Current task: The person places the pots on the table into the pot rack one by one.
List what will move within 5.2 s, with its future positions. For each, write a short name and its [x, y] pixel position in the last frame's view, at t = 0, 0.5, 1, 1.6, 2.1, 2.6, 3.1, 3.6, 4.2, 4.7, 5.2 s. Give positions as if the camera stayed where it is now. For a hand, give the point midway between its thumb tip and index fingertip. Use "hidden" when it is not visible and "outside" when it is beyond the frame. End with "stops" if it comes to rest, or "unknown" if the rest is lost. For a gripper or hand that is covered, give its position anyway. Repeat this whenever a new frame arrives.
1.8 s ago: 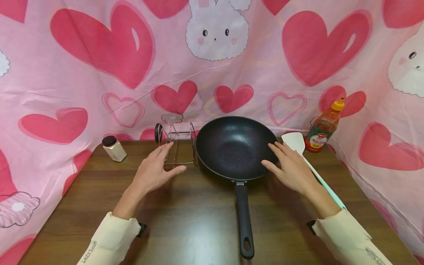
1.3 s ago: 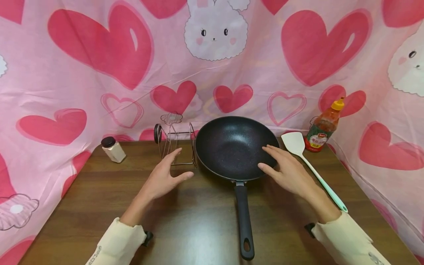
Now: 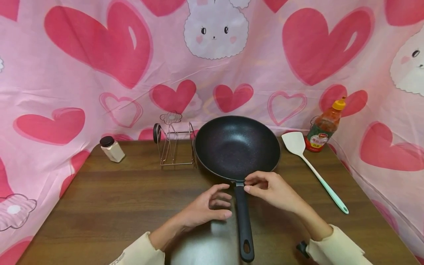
black wok with long handle: [238, 152] [238, 152] [238, 152] [238, 152] [238, 152] [239, 134] [234, 118] [222, 108] [194, 95] [180, 91] [168, 85]
left hand: [231, 201] [241, 211] [248, 221] [251, 222] [250, 223] [250, 218] [247, 203] [236, 193] [213, 177] [200, 173] [188, 171]
right hand: [245, 187] [248, 192] [242, 196] [240, 198] [238, 197] [237, 189] [233, 174] [222, 164] [200, 152] [187, 148] [177, 144]

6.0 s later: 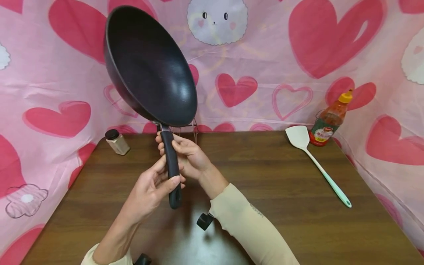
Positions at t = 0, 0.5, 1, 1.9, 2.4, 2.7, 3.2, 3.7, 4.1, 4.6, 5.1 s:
black wok with long handle: [152, 74] [152, 79] [155, 82] [161, 83] [167, 85] [170, 87] [177, 91] [180, 94] [182, 98] [185, 106] [191, 111]
left hand: [179, 166] [179, 171] [179, 172] [186, 173] [190, 176] [192, 178] [195, 181] [198, 184] [197, 186] [199, 189] [201, 187]
right hand: [163, 140] [163, 143] [163, 145] [170, 149] [175, 151] [178, 153] [183, 153] [185, 155] [185, 157] [187, 161] [192, 163]

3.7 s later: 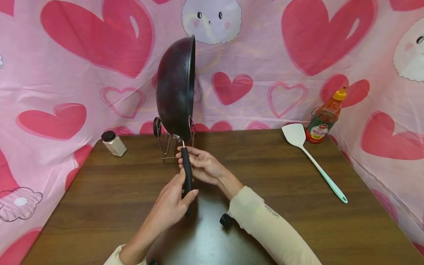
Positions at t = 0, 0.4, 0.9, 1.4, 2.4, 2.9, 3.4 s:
black wok with long handle: [176, 94] [178, 98] [181, 106] [187, 111] [193, 115] stops
left hand: [195, 184] [194, 186] [196, 188] [198, 187] [205, 193] [209, 191] [208, 194]
right hand: [182, 155] [181, 157] [184, 161] [188, 163] [195, 166] [201, 166] [200, 166]

